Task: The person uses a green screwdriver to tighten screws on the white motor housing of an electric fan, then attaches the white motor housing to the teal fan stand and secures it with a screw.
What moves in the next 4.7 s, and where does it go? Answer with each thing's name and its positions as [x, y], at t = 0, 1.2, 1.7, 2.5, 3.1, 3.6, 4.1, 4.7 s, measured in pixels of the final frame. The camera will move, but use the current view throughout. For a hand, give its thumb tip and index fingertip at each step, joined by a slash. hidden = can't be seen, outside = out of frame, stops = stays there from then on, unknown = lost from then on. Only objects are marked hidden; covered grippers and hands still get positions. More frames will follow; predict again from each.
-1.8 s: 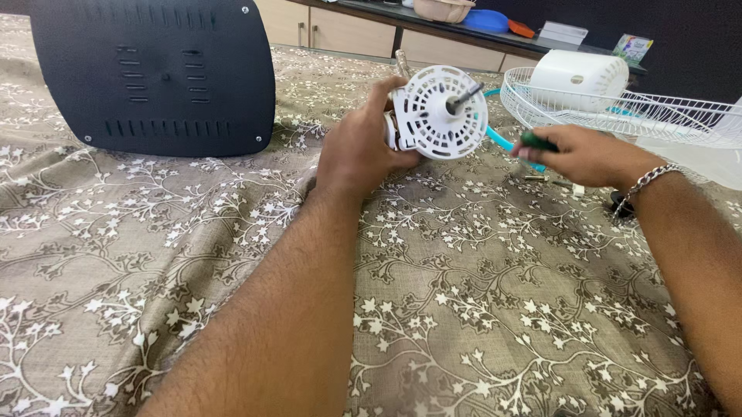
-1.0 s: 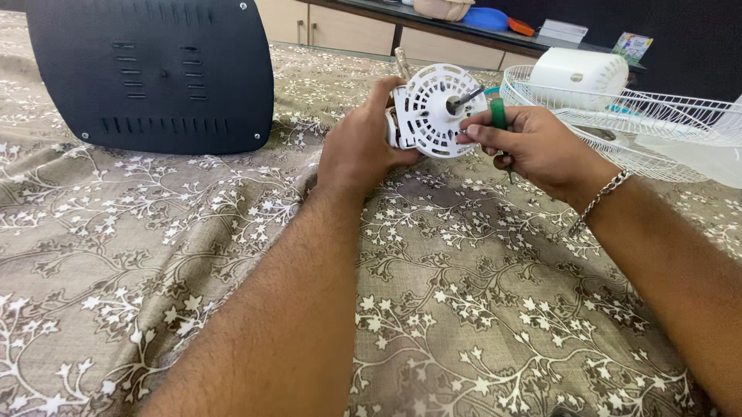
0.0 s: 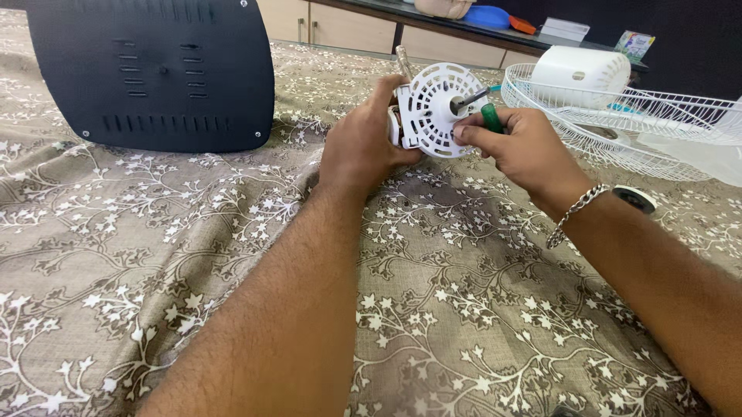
green screwdriver: [494, 125] [494, 123] [530, 106] [514, 97] [516, 98] [508, 97] [492, 101] [514, 90]
right hand: [459, 133]/[458, 137] [460, 132]/[463, 142] [535, 77]/[517, 93] [508, 97]/[518, 83] [507, 95]/[523, 85] [493, 96]/[517, 89] [491, 107]/[504, 73] [514, 85]/[526, 63]

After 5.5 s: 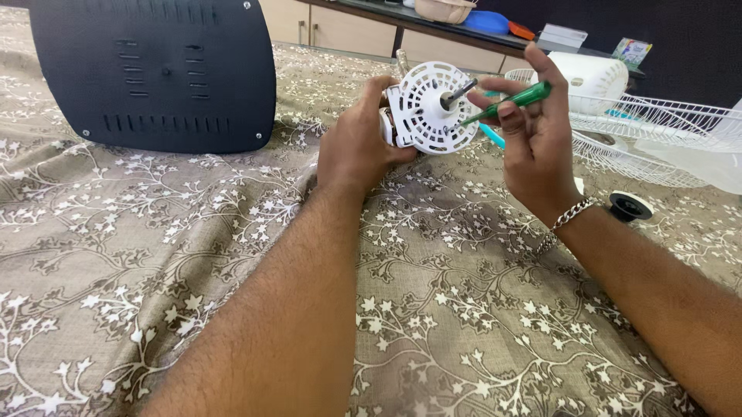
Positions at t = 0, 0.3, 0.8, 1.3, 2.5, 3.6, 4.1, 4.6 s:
green screwdriver: [508, 104] [508, 105] [520, 96] [510, 104] [493, 105] [490, 110] stops
right hand: [507, 104]/[531, 59] [494, 109]/[513, 76] [510, 102]/[513, 88] [502, 110]/[508, 94] [491, 109]/[502, 75] [482, 112]/[493, 73] [473, 124]/[483, 85] [488, 111]/[504, 61]

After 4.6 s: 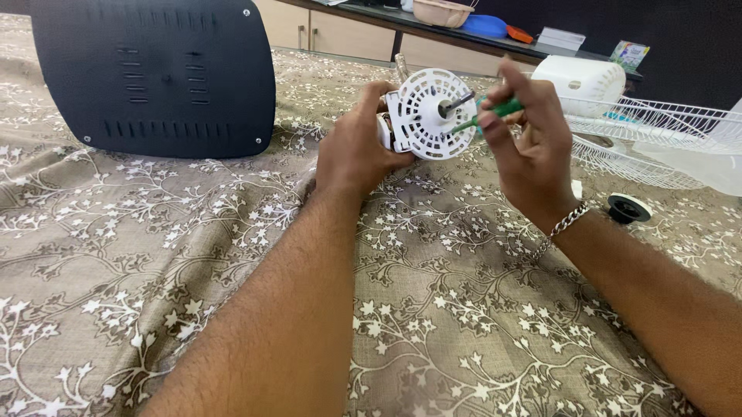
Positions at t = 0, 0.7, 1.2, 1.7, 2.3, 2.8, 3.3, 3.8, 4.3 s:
white fan motor housing: [430, 114] [423, 109] [425, 111] [431, 119] [426, 109] [426, 111] [400, 95] stops
green screwdriver: [489, 115] [491, 113] [489, 111] [487, 116] [531, 93] [551, 127] [539, 181] [535, 178] [529, 176]
left hand: [411, 158]/[392, 95] [411, 156]/[387, 90] [410, 154]/[392, 91] [419, 165]/[399, 98] [413, 156]/[392, 88] [407, 158]/[387, 76] [389, 143]/[359, 81] [398, 150]/[375, 72] [400, 144]/[364, 72]
right hand: [483, 113]/[498, 63] [476, 116]/[491, 78] [475, 115]/[488, 66] [464, 122]/[482, 100] [512, 91]/[513, 79] [531, 137]/[534, 138] [534, 211]/[522, 192] [520, 205]/[528, 195] [515, 206]/[514, 200]

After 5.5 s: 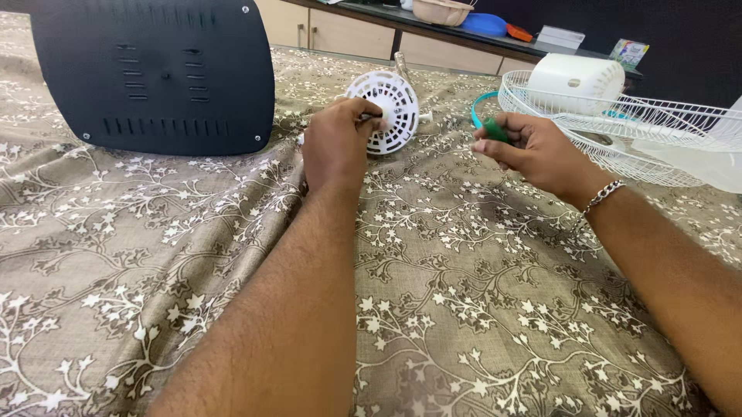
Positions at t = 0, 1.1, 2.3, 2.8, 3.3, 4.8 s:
white fan motor housing: [383, 111] [415, 108] [381, 106] [407, 106] [422, 114] [430, 125]
green screwdriver: [496, 133] [498, 123] [451, 164] [461, 151] [472, 158] [477, 102]
left hand: [378, 124]/[377, 114] [439, 93]/[435, 85] [374, 90]/[372, 85] [417, 90]/[418, 76] [461, 109]/[453, 95] [453, 139]/[416, 95]
right hand: [481, 149]/[478, 146] [477, 126]/[475, 128] [443, 142]/[433, 150] [453, 127]/[442, 129] [472, 133]/[464, 133] [459, 105]/[451, 108]

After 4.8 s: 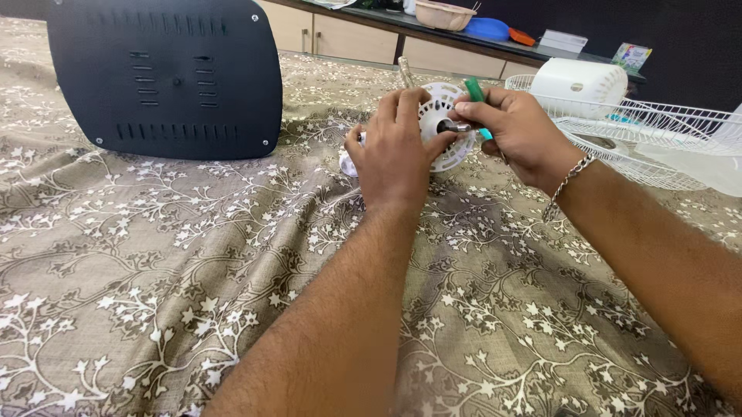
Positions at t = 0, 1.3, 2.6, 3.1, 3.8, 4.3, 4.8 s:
green screwdriver: [480, 103] [458, 92] [459, 94] [456, 94] [469, 90] [463, 92] [481, 83]
right hand: [462, 106]/[454, 109] [443, 107]/[442, 104] [440, 112]/[445, 99] [434, 106]/[449, 97] [441, 115]/[448, 106] [437, 107]/[453, 95] [452, 83]/[454, 99]

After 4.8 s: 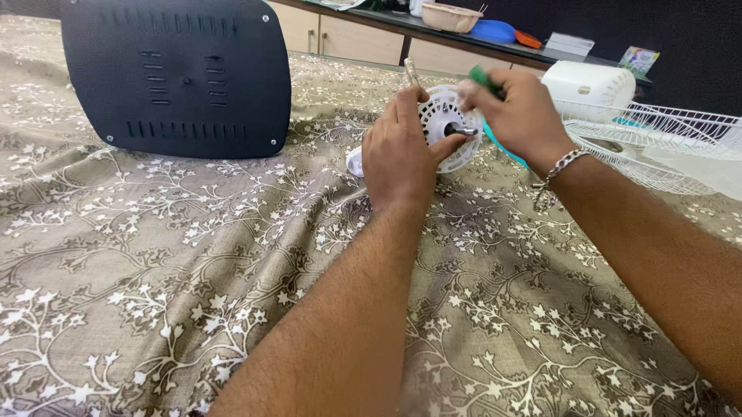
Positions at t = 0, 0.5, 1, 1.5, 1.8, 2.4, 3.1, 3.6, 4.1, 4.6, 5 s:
green screwdriver: [488, 86] [513, 74] [500, 113] [494, 115] [497, 111] [495, 110] [478, 104] [465, 108] [485, 104] [466, 104] [470, 105]
left hand: [467, 143]/[419, 98] [465, 143]/[441, 127] [463, 144]/[437, 137] [465, 143]/[437, 137] [466, 145]/[437, 135] [466, 145]/[437, 138] [466, 145]/[437, 134] [460, 131]/[444, 111] [467, 141]/[455, 127] [466, 140]/[454, 126] [470, 145]/[459, 131]
right hand: [459, 85]/[461, 101] [500, 83]/[501, 73] [485, 117]/[496, 102] [480, 121]/[489, 107] [482, 119]/[491, 104] [481, 120]/[492, 106] [476, 109]/[478, 66] [462, 118]/[461, 85] [471, 106]/[475, 71] [469, 109]/[461, 74] [466, 109]/[462, 75]

